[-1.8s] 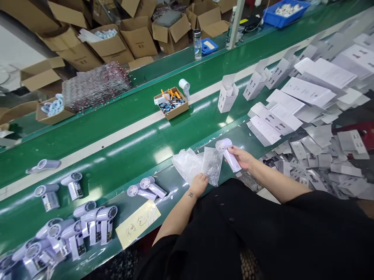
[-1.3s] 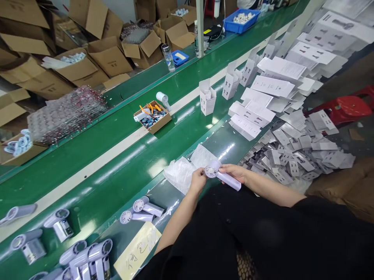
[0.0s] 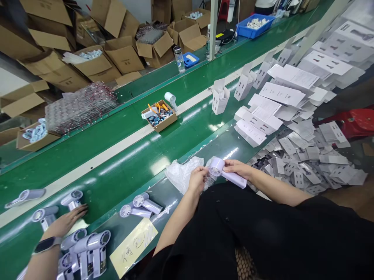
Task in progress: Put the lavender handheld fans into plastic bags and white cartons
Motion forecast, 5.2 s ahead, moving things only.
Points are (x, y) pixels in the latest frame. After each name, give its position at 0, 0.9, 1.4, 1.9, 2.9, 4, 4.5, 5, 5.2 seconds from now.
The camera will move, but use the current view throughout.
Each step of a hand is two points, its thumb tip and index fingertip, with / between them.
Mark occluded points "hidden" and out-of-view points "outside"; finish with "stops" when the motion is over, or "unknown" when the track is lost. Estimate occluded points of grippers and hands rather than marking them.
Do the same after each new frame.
lavender handheld fan: (227, 173) (229, 171) (230, 169) (217, 159) (204, 145) (215, 151) (213, 150) hidden hidden
clear bubble bag: (209, 174) (203, 152) (230, 169) (216, 158) (198, 145) (217, 148) (212, 149) hidden hidden
white product carton: hidden hidden hidden (260, 118) (218, 147) (225, 149) (218, 139) (210, 107) (208, 99)
left hand: (213, 167)/(212, 165) (216, 171)/(219, 170) (219, 163)/(219, 165) (214, 155)/(210, 156) (190, 146)/(185, 147) (214, 160)/(208, 155) (212, 157)/(212, 153) (149, 199)/(152, 202) (155, 201)/(151, 209)
right hand: (224, 171)/(220, 168) (225, 165)/(227, 161) (237, 163)/(241, 165) (234, 132)/(234, 123) (216, 158)/(215, 146) (211, 160)/(206, 150) (217, 155)/(211, 144) unknown

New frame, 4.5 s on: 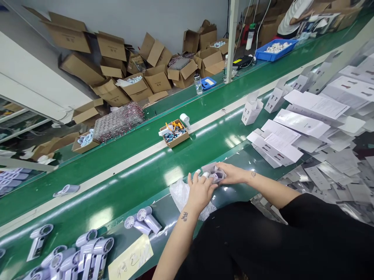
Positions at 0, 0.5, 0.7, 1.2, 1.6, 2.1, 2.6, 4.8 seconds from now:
lavender handheld fan: (149, 219) (149, 219) (145, 217) (175, 203) (212, 193) (208, 215) (210, 206) (202, 163)
clear bubble bag: hidden hidden hidden hidden (188, 195) (188, 203) (188, 190) (201, 162)
white product carton: (213, 174) (224, 135) (227, 123) (236, 116) stops
left hand: (213, 185)/(214, 180) (150, 215)/(153, 219) (156, 218)/(151, 225) (175, 211)/(180, 211) (190, 212)/(192, 210) (191, 200)/(193, 203) (205, 204)/(208, 203) (196, 162)/(193, 162)

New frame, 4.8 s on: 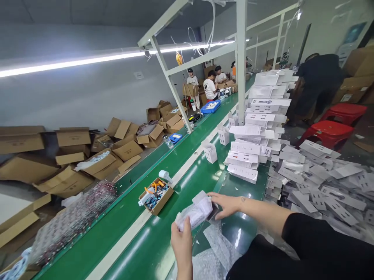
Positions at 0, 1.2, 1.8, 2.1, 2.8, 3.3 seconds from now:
lavender handheld fan: outside outside outside (209, 226) (235, 268) (232, 245)
clear bubble bag: (221, 243) (221, 243) (221, 243) (227, 254) (217, 232) (194, 223)
white product carton: (212, 208) (202, 172) (207, 155) stops
left hand: (188, 215)/(185, 218) outside outside (237, 273)/(233, 268) (227, 258)/(226, 263) (204, 245)/(204, 249)
right hand: (217, 220)/(207, 206) (202, 171)/(196, 164) (203, 249)/(203, 247) (206, 224)/(206, 224) (237, 266)/(229, 258) (231, 241)/(228, 237)

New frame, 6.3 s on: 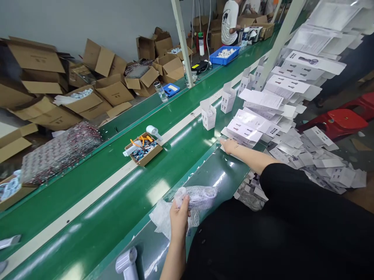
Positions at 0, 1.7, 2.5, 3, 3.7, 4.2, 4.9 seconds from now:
lavender handheld fan: (127, 263) (125, 268) (193, 201) (198, 229) (212, 213) (205, 184) (199, 193)
clear bubble bag: hidden (190, 216) (190, 210) (183, 208) (200, 201) (205, 185) (194, 195)
white product carton: (237, 138) (193, 130) (203, 120) stops
left hand: (188, 196)/(185, 198) (134, 264)/outside (198, 220)/(196, 219) (184, 218)/(187, 218) (208, 210)/(207, 212) (212, 191)/(204, 177) (190, 193)/(187, 194)
right hand: (227, 152)/(222, 142) (196, 131)/(193, 121) (196, 193)/(197, 184) (199, 224)/(198, 215) (210, 203)/(213, 202) (211, 180)/(215, 181) (242, 146)/(244, 146)

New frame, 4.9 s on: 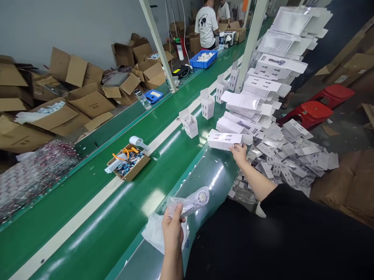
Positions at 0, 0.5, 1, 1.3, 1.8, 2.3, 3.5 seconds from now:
lavender handheld fan: (190, 202) (177, 204) (193, 190) (197, 173) hidden hidden hidden
clear bubble bag: (187, 204) (171, 203) (193, 186) (198, 172) hidden hidden hidden
white product carton: (226, 140) (192, 194) (193, 190) (196, 171) (175, 141) (179, 135) (179, 135)
pile of clear bubble bags: (157, 232) (157, 232) (157, 232) (157, 232) (165, 230) (168, 231) (168, 231)
left hand: (182, 204)/(179, 205) (160, 217)/(159, 218) (195, 197)/(191, 189) (200, 199)/(199, 188) (170, 234)/(174, 236) (159, 269)/(166, 269) (220, 212)/(219, 214)
right hand: (230, 147)/(231, 146) (195, 206)/(190, 189) (199, 202)/(194, 185) (202, 180)/(197, 166) (179, 145)/(172, 135) (189, 170)/(189, 169) unknown

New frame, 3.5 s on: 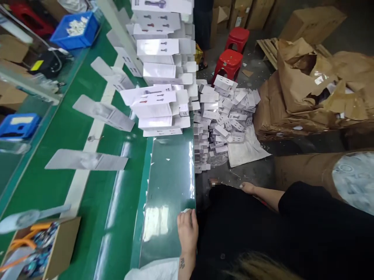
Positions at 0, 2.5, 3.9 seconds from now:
stack of white cartons: hidden (200, 154) (205, 161)
left hand: (193, 213)/(195, 213) (198, 147)/(193, 140) (203, 153)/(200, 149)

